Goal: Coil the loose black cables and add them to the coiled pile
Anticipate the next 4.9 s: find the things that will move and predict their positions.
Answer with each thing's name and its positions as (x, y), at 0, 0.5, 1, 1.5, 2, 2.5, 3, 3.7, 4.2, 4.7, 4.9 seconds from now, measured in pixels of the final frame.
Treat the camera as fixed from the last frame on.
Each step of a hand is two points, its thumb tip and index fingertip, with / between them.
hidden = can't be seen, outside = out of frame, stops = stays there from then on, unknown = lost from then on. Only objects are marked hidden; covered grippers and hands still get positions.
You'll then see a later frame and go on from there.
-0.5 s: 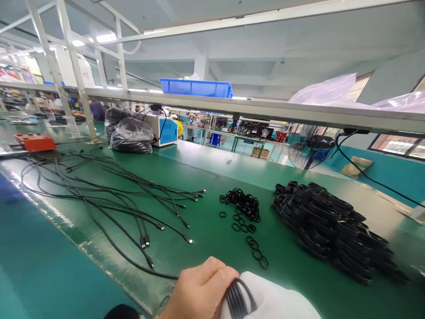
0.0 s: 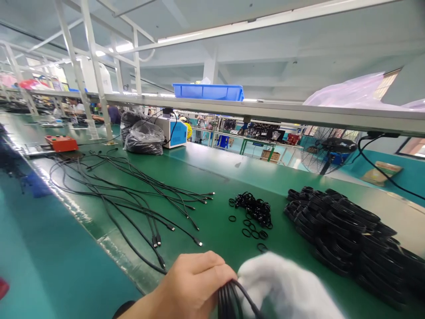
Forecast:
black USB cable: (230, 300) (230, 273) (233, 278) (227, 277) (227, 274) (232, 274) (310, 237) (250, 241) (232, 247) (229, 259) (228, 264)
black rubber band: hidden hidden hidden hidden hidden hidden (266, 286) (239, 250) (232, 260) (226, 271) (234, 287)
left hand: (224, 283)/(241, 292) (220, 261)/(235, 269) (227, 263)/(229, 258) (210, 264)/(228, 264) (214, 262)/(228, 263) (222, 265)/(232, 249) (257, 273)/(261, 274) (240, 246)/(234, 256) unknown

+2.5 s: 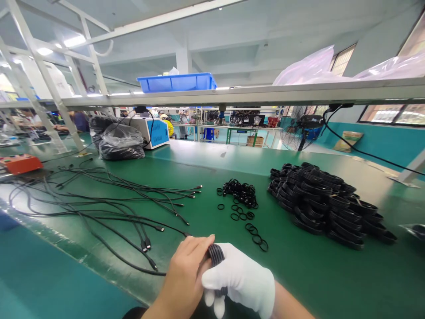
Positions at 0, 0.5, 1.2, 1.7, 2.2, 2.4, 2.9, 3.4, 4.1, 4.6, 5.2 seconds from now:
black USB cable: (217, 261) (283, 211) (233, 226) (218, 236) (217, 247) (216, 252) (221, 239) (230, 243) (219, 249) (214, 241) (214, 244)
black rubber band: hidden (252, 263) (222, 237) (218, 248) (213, 260) (222, 272) (212, 245) (217, 247) (218, 248) hidden hidden
left hand: (209, 255)/(218, 237) (244, 254)/(248, 253) (223, 233)/(219, 244) unknown
right hand: (202, 282)/(202, 283) (278, 193)/(272, 191) (226, 234)/(226, 227) (215, 249)/(214, 232) unknown

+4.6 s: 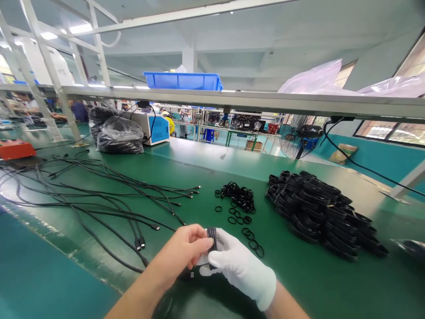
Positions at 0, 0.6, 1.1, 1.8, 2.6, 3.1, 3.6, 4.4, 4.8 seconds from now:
black USB cable: (212, 245) (212, 248) (209, 253) (209, 245) (213, 243) (213, 244) (210, 249) (206, 247) (213, 241)
left hand: (212, 237)/(207, 244) (211, 243)/(208, 250) (198, 244)/(209, 240) (199, 237)/(209, 232) (207, 250)/(203, 261) (205, 245)/(205, 242) (211, 250)/(203, 256) (203, 230)/(207, 227) (202, 245)/(205, 248)
right hand: (208, 259)/(202, 240) (205, 267)/(202, 249) (202, 285)/(194, 250) (203, 274)/(200, 242) (204, 264)/(207, 243) (203, 267)/(207, 247) (206, 275)/(205, 254) (215, 238)/(198, 242) (216, 238)/(207, 237)

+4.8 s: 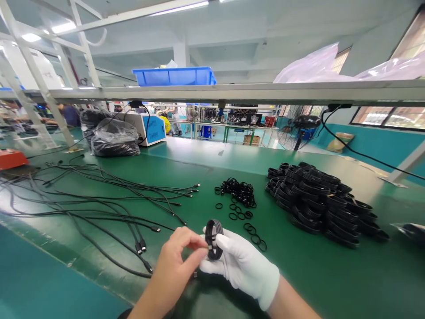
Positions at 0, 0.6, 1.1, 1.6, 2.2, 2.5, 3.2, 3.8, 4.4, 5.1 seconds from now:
black USB cable: (214, 240) (213, 247) (212, 243) (207, 251) (214, 256) (208, 245) (211, 252) (215, 245) (211, 251) (211, 253)
black rubber band: (212, 239) hidden hidden hidden (214, 250) hidden hidden hidden hidden hidden
left hand: (203, 246)/(206, 248) (210, 264)/(207, 272) (201, 253)/(205, 251) (195, 242)/(205, 239) (202, 246)/(210, 228) (203, 238)/(207, 230) (206, 264)/(202, 273) (208, 259)/(206, 272) (201, 245)/(212, 235) (198, 241)/(211, 232)
right hand: (217, 238)/(208, 237) (214, 247)/(208, 242) (206, 255)/(204, 238) (201, 280)/(196, 246) (222, 248)/(193, 261) (205, 259)/(199, 241) (206, 282)/(204, 250) (210, 273)/(208, 240) (209, 274)/(198, 250) (210, 267)/(199, 244)

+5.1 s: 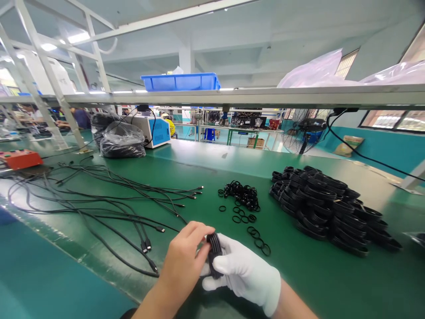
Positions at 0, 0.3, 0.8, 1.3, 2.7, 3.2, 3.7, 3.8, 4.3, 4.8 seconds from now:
black USB cable: (214, 254) (212, 256) (210, 248) (212, 246) (375, 200) (358, 197) hidden hidden hidden hidden
left hand: (202, 242)/(215, 233) (202, 240)/(216, 236) (199, 232)/(210, 227) (210, 235)/(214, 228) unknown
right hand: (214, 268)/(203, 245) (210, 274)/(199, 247) (218, 244)/(204, 243) (213, 247)/(203, 244) (371, 190)/(374, 187) (360, 189)/(359, 187) (361, 171)/(362, 162) (307, 181)/(305, 171) (210, 247)/(210, 234) (209, 247)/(207, 238)

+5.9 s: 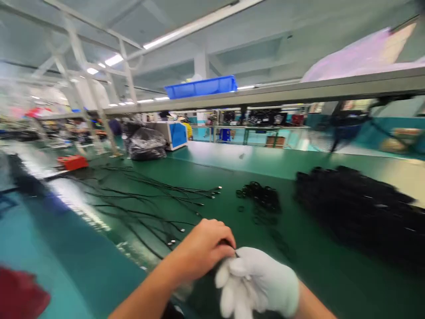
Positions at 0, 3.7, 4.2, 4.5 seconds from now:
black USB cable: (234, 253) (256, 250) (252, 249) (248, 278)
left hand: (234, 249)/(237, 255) (221, 237)/(225, 247) (234, 259)/(234, 265) (235, 257)/(231, 255)
right hand: (233, 266)/(220, 289) (265, 237)/(250, 235) (240, 242)/(228, 235) (245, 280)/(224, 279)

